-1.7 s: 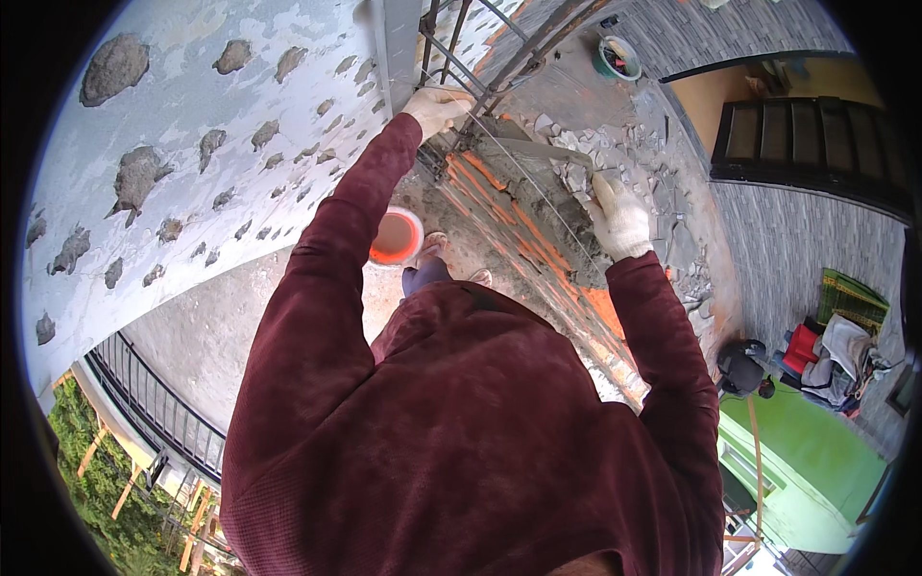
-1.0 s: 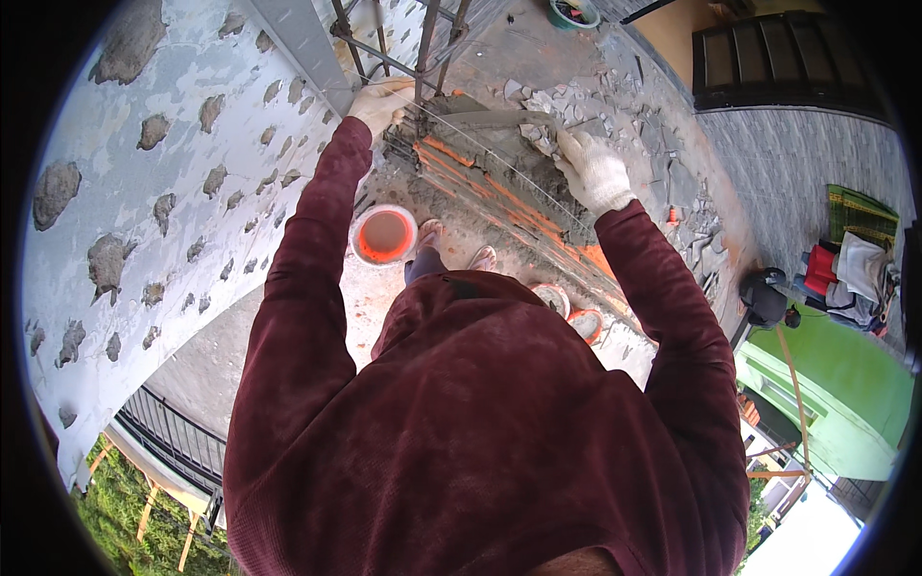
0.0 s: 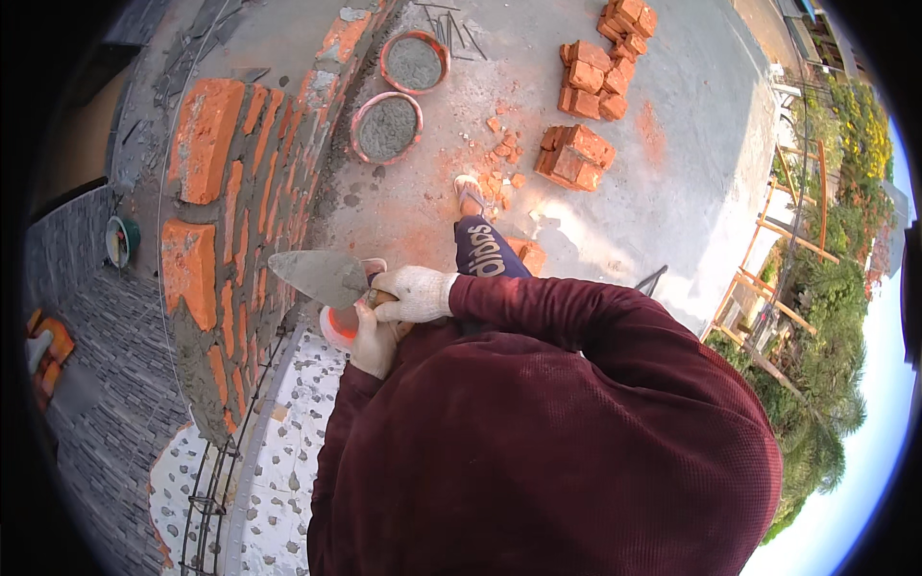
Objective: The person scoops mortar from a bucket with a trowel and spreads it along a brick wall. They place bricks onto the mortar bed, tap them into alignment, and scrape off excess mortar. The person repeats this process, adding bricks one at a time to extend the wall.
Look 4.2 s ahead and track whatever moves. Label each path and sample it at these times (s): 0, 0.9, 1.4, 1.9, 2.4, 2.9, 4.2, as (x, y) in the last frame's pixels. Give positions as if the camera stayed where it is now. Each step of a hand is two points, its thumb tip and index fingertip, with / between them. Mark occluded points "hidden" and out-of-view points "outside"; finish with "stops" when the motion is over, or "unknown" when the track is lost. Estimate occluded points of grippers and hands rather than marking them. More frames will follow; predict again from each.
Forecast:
steel trowel with wooden handle: (334, 279) (399, 299) (389, 302) (272, 357) (316, 497) (293, 533) (376, 429)
orange clay brick with grey spots: (588, 144) (605, 155) (564, 175) (348, 343) (302, 516) (186, 498) (208, 432)
left hand: (361, 299)/(395, 281) (404, 315)/(411, 325) (402, 314)/(402, 323) (358, 361)/(333, 324) (310, 479)/(294, 459) (298, 525)/(281, 500) (367, 423)/(363, 400)
right hand: (380, 316)/(380, 299) (588, 126)/(608, 152) (593, 193)/(572, 180) (403, 285)/(345, 298) (331, 469)/(277, 497) (183, 461)/(159, 471) (215, 410)/(200, 424)

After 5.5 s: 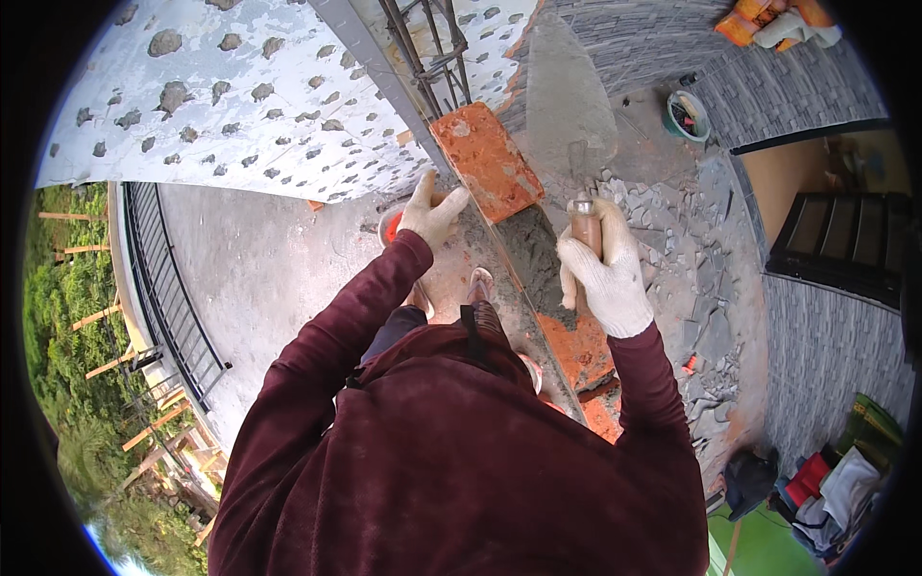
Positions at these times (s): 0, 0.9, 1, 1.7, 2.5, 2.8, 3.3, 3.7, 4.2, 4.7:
steel trowel with wooden handle: (573, 127) (489, 139) (488, 131) (506, 148) (484, 153) (486, 147) (485, 151) (490, 158) (548, 216) (489, 222)
left hand: (466, 190)/(432, 168) (486, 186)/(450, 147) (487, 186)/(451, 146) (475, 177)/(450, 152) (472, 179)/(450, 154) (465, 183)/(448, 153) (463, 188)/(446, 154) (465, 183)/(446, 150) (398, 162)/(403, 153) (357, 283)/(365, 276)
right hand: (562, 246)/(576, 206) (518, 165)/(503, 185) (520, 162)/(507, 178) (536, 184)/(528, 196) (515, 179)/(512, 192) (519, 177)/(517, 189) (522, 183)/(523, 186) (518, 177)/(515, 173) (552, 365)/(569, 327) (470, 268)/(488, 266)

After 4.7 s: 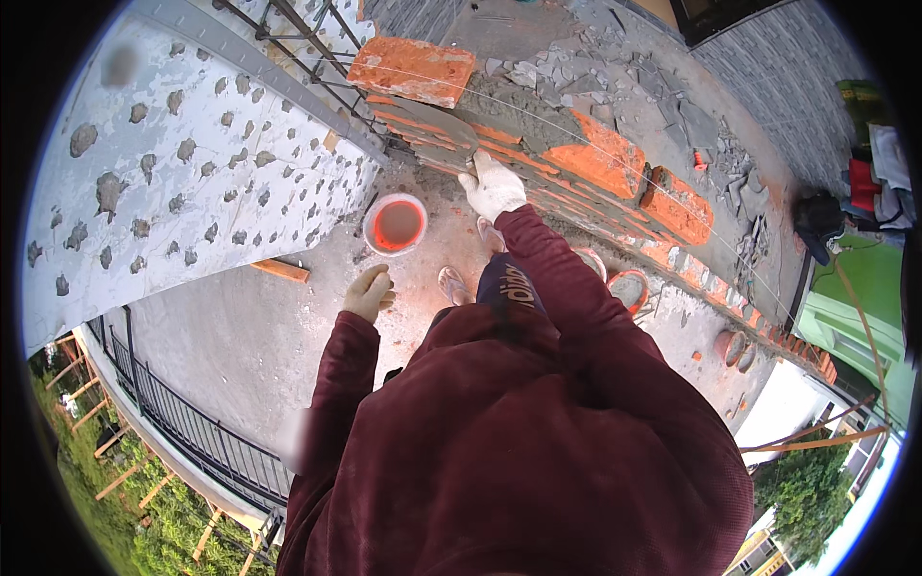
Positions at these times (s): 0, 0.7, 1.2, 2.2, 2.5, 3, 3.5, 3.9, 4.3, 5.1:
steel trowel with wooden handle: (449, 131) (612, 321) (601, 292) (558, 289) (572, 295) (649, 304) (682, 167) (651, 127) (630, 137) (650, 170)
left hand: (382, 275)/(385, 268) (485, 374)/(454, 356) (491, 372)/(482, 347) (476, 368)/(472, 350) (488, 366)/(483, 348) (517, 299)/(507, 292) (529, 181)/(541, 180) unknown
right hand: (465, 178)/(478, 166) (616, 347)/(618, 342) (604, 317)/(606, 314) (548, 300)/(548, 301) (563, 320)/(570, 317) (668, 360)/(673, 352) (724, 234)/(727, 221) (684, 196)/(685, 174) (676, 137)/(674, 160) (694, 188)/(696, 192)

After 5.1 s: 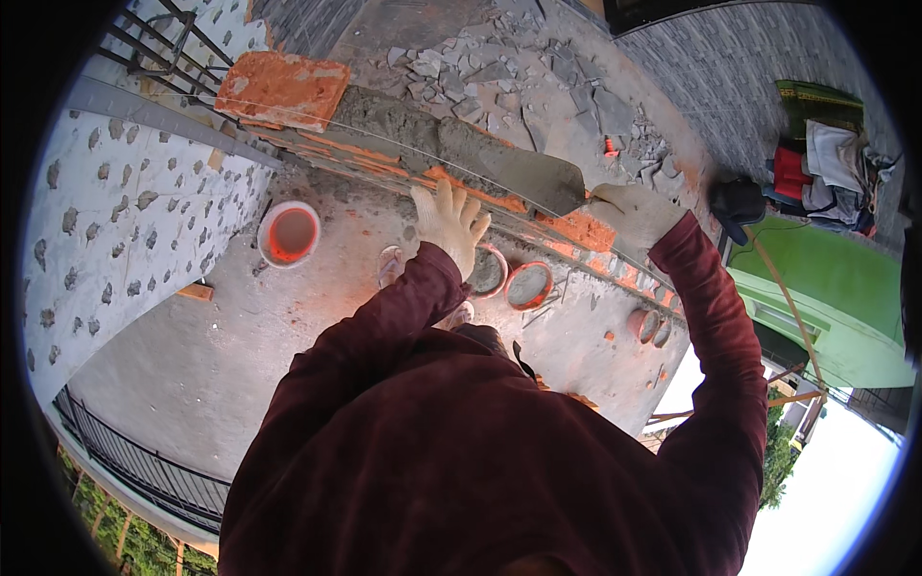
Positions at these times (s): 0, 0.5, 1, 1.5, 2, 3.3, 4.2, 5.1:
steel trowel with wooden handle: (547, 183) (551, 178) (597, 203) (517, 210) (557, 265) (463, 275) (516, 318) (598, 193)
right hand: (596, 205)/(599, 205) (608, 214)/(603, 209) (649, 288)/(647, 270) (522, 266)/(533, 256) (564, 315)/(569, 302) (452, 287)/(452, 287) (519, 356)/(519, 348) (618, 260)/(623, 243)

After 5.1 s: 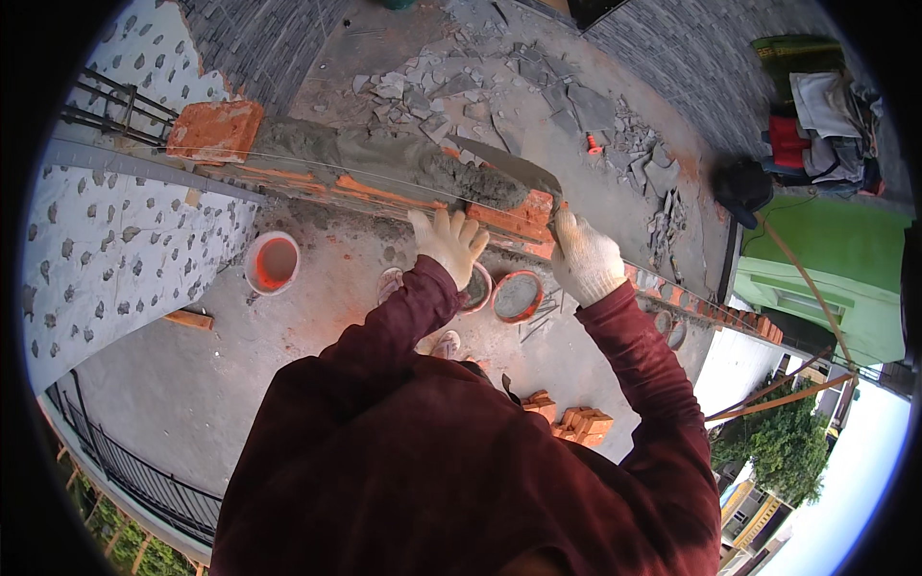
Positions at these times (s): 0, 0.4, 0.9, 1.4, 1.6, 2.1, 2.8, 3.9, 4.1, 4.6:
steel trowel with wooden handle: (526, 173) (534, 322) (487, 243) (489, 231) (490, 229) (494, 235) (508, 239) (523, 338) (524, 311) (495, 300)
left hand: (411, 208)/(449, 204) (397, 213)/(438, 216) (401, 201)/(458, 203) (404, 201)/(461, 204) (404, 204)/(462, 205) (404, 211)/(458, 211) (388, 240)/(418, 246) (384, 387)/(377, 355) (381, 388)/(380, 358) (382, 377)/(382, 350)
right hand: (563, 245)/(565, 225) (564, 367)/(553, 374) (494, 286)/(497, 299) (499, 280)/(510, 285) (498, 273)/(509, 278) (503, 276)/(518, 285) (519, 288)/(530, 276) (518, 360)/(519, 357) (519, 327)/(516, 326) (480, 308)/(483, 308)

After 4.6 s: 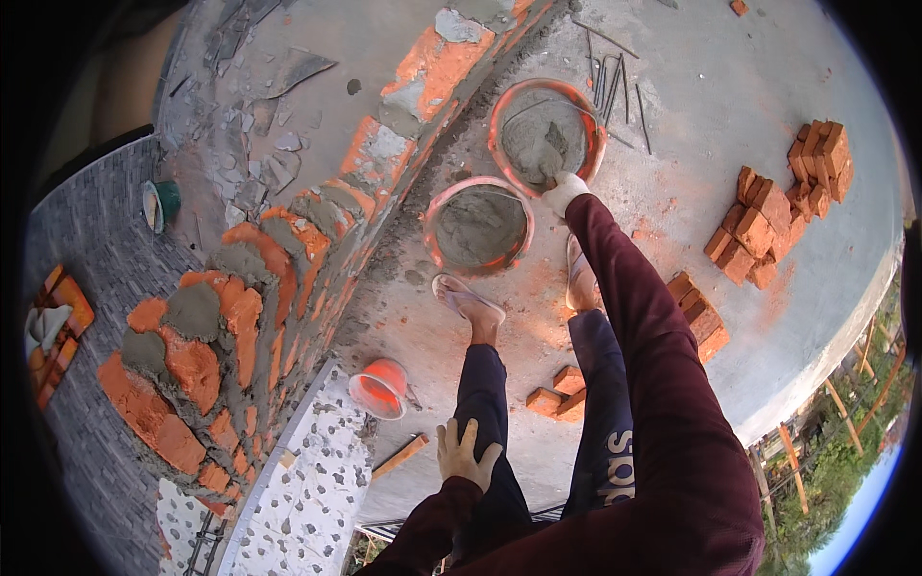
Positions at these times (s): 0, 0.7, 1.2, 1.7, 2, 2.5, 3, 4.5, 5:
steel trowel with wooden handle: (549, 163) (606, 226) (140, 388) (65, 294) (256, 397) (349, 333) (584, 127) outside (56, 384)
left hand: (498, 448)/(474, 421) (510, 432)/(484, 409) (484, 427)/(458, 408) (451, 429)/(437, 412) (413, 423)/(415, 404) (432, 443)/(427, 424) (502, 459)/(465, 422) (456, 432)/(434, 406) (420, 441)/(410, 426)
right hand: (545, 198)/(551, 189) (661, 298)/(654, 281) (227, 501)/(179, 441) (167, 424)/(107, 342) (344, 477)/(345, 432) (469, 435)/(478, 362) (608, 162)/(610, 159) unknown

